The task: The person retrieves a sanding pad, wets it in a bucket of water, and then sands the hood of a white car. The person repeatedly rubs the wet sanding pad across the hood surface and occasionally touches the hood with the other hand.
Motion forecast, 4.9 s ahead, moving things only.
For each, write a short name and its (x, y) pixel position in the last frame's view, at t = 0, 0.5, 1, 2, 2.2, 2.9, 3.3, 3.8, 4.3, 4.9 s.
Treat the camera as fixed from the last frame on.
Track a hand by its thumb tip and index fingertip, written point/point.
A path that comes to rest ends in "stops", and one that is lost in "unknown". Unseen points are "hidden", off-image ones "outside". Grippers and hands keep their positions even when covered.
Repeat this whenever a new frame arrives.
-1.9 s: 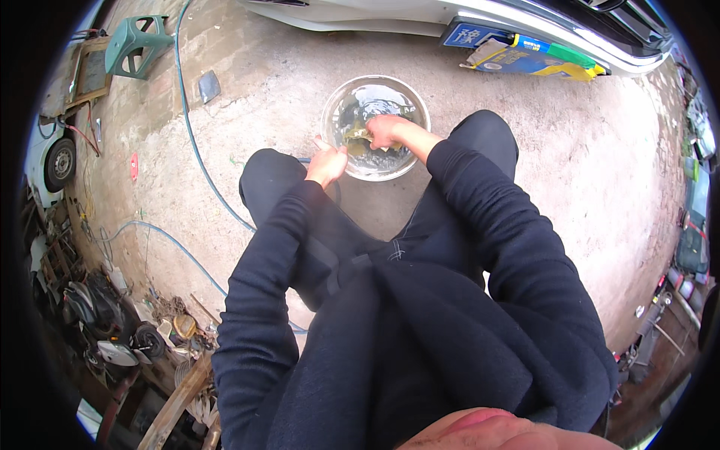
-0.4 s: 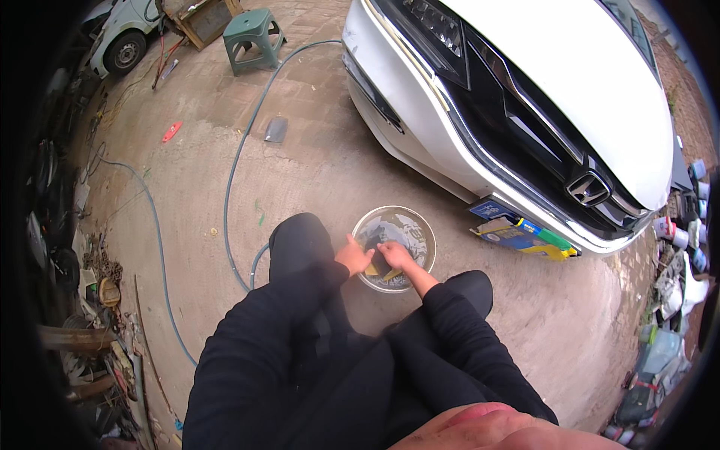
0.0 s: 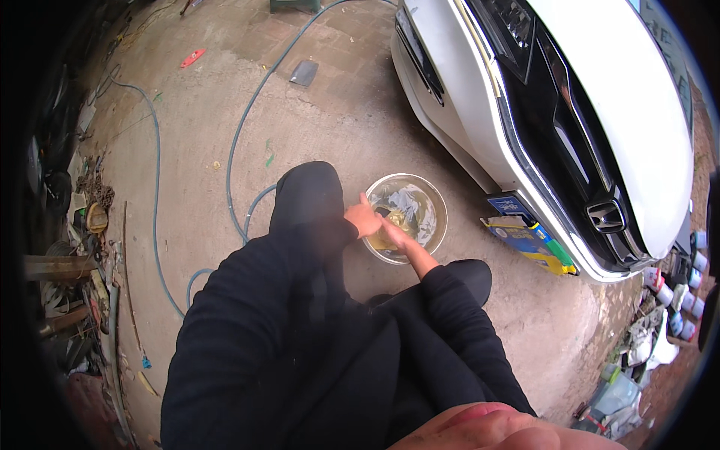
black sandpaper sheet with yellow backing: (384, 217) (401, 206) (402, 208) (424, 203) (423, 198) (432, 186) (534, 252) (529, 423) (598, 368) (623, 384)
left hand: (378, 214)/(357, 196) (377, 216)/(357, 199) (377, 221)/(358, 197) (378, 218)/(356, 196) (378, 214)/(354, 192) (421, 196)/(426, 182) (475, 242)/(502, 196) (169, 216)/(169, 227) (375, 282)/(372, 263) (443, 291)/(429, 278)
right hand: (377, 212)/(369, 221) (417, 195)/(414, 200) (411, 206)/(414, 197) (432, 202)/(430, 198) (431, 199)/(426, 195) (424, 188)/(441, 184) (545, 261)/(535, 257) (537, 426)/(535, 422) (600, 382)/(593, 367) (627, 394)/(622, 379)

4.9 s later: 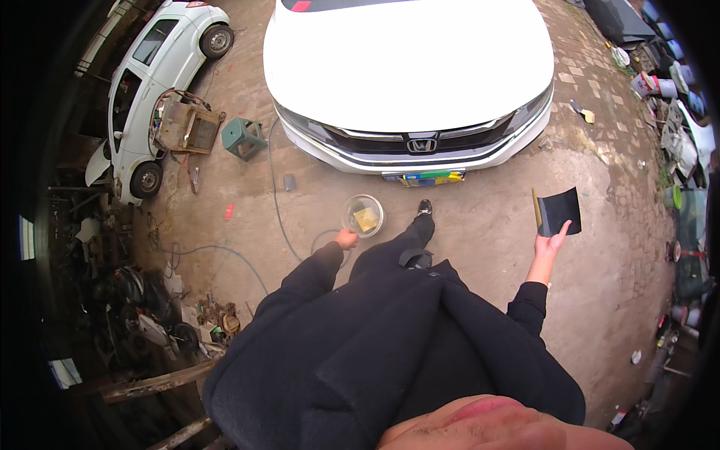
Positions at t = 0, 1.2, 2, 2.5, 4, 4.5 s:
black sandpaper sheet with yellow backing: (557, 213) (458, 72) (473, 48) (499, 31) (473, 45) (462, 42)
left hand: (359, 234)/(359, 233) (461, 93)/(442, 71) (462, 66)/(449, 49) (422, 42)/(410, 29) (363, 45)/(355, 34) (362, 46)/(355, 36)
right hand: (569, 218)/(558, 209) (478, 72)/(460, 73) (480, 45)/(472, 47) (503, 33)/(501, 32) (480, 57)/(473, 41) (464, 60)/(451, 43)

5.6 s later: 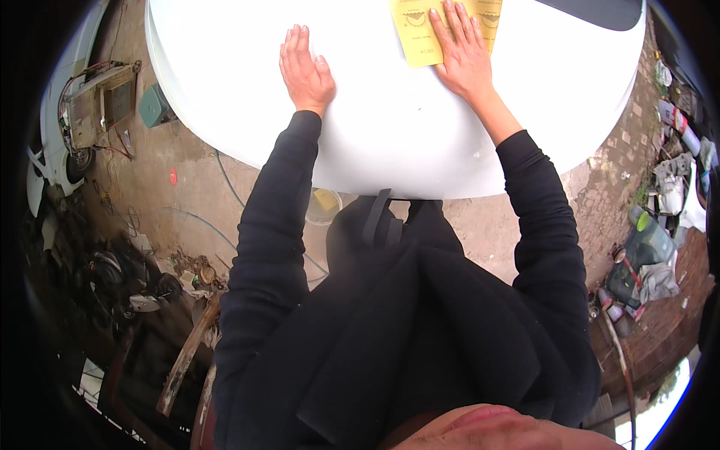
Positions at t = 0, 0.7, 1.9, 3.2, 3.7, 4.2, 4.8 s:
black sandpaper sheet with yellow backing: (447, 28) (468, 9) (581, 165) (440, 119) (443, 135) (477, 153) (494, 138)
left hand: (321, 57)/(308, 27) (324, 58)/(310, 32) (341, 52)/(319, 22) (374, 130)/(396, 123) (387, 141)/(406, 129) (436, 169)/(439, 156) (509, 202)/(486, 144)
right hand: (437, 53)/(434, 14) (435, 36)/(446, 3) (587, 186)/(569, 146) (481, 127)/(467, 113) (477, 141)/(462, 128) (509, 160)/(488, 141) (500, 164)/(513, 141)

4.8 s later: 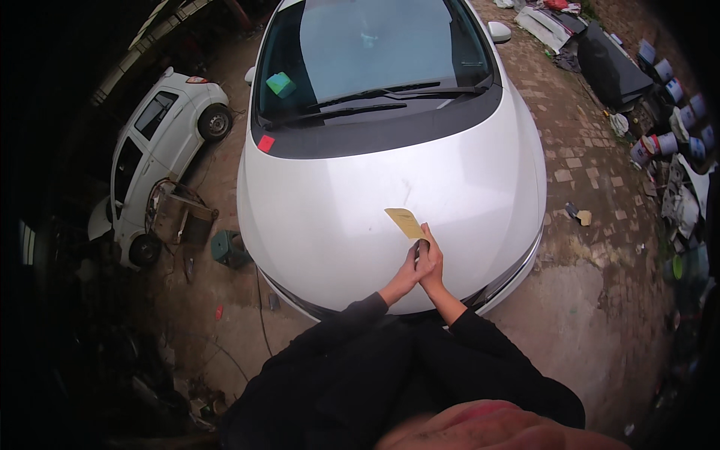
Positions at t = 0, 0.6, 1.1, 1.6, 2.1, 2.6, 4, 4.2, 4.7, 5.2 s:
black sandpaper sheet with yellow backing: (408, 227) (439, 232) (537, 187) (467, 216) (479, 205) (451, 225) (425, 243) stops
left hand: (432, 263)/(416, 241) (433, 260)/(424, 247) (373, 265)/(370, 251) (307, 263)/(291, 260) (320, 233)/(304, 226) (316, 239)/(304, 230) (312, 236)/(301, 229) stops
right hand: (421, 244)/(425, 227) (447, 237)/(431, 237) (538, 192)/(540, 193) (457, 226)/(467, 207) (464, 197)/(478, 185) (431, 230)/(441, 210) (424, 251)/(430, 229) (406, 263)/(420, 240) (416, 233)/(443, 224) (423, 235)/(448, 227)

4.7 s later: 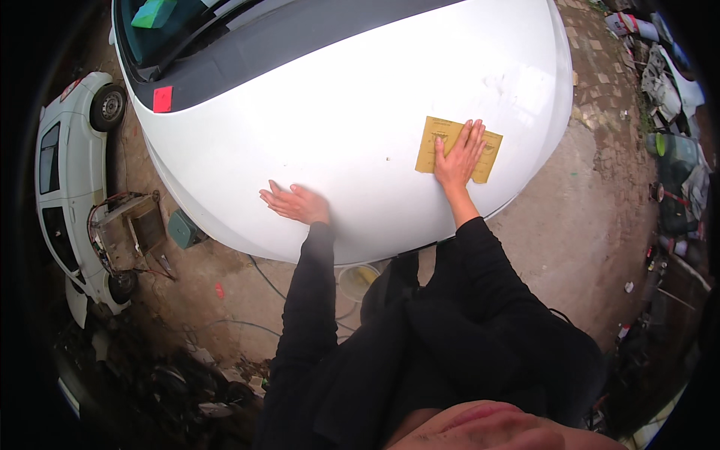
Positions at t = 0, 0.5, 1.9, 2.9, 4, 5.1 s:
black sandpaper sheet with yellow backing: (459, 148) (458, 149) (454, 147) (453, 147) (479, 98) (502, 59)
right hand: (438, 137)/(472, 120) (450, 139)/(481, 123) (507, 147)/(476, 124) (455, 139)/(476, 124) (486, 85)/(497, 79) (485, 29)/(492, 42)

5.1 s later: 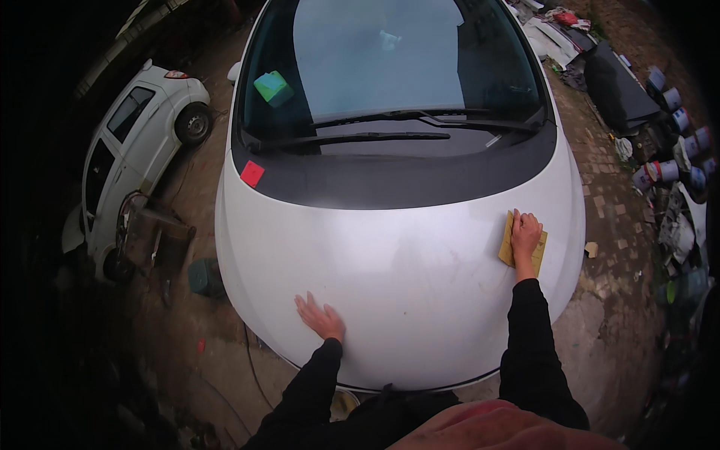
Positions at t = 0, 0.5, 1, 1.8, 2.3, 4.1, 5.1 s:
black sandpaper sheet with yellow backing: (522, 243) (477, 319) (505, 250) (486, 240) (452, 304) (432, 312) (397, 290)
right hand: (515, 215)/(518, 227) (468, 290)/(474, 300) (497, 222)/(502, 233) (481, 209)/(486, 218) (439, 275)/(446, 280) (403, 291)/(417, 289) (365, 291)/(376, 287)

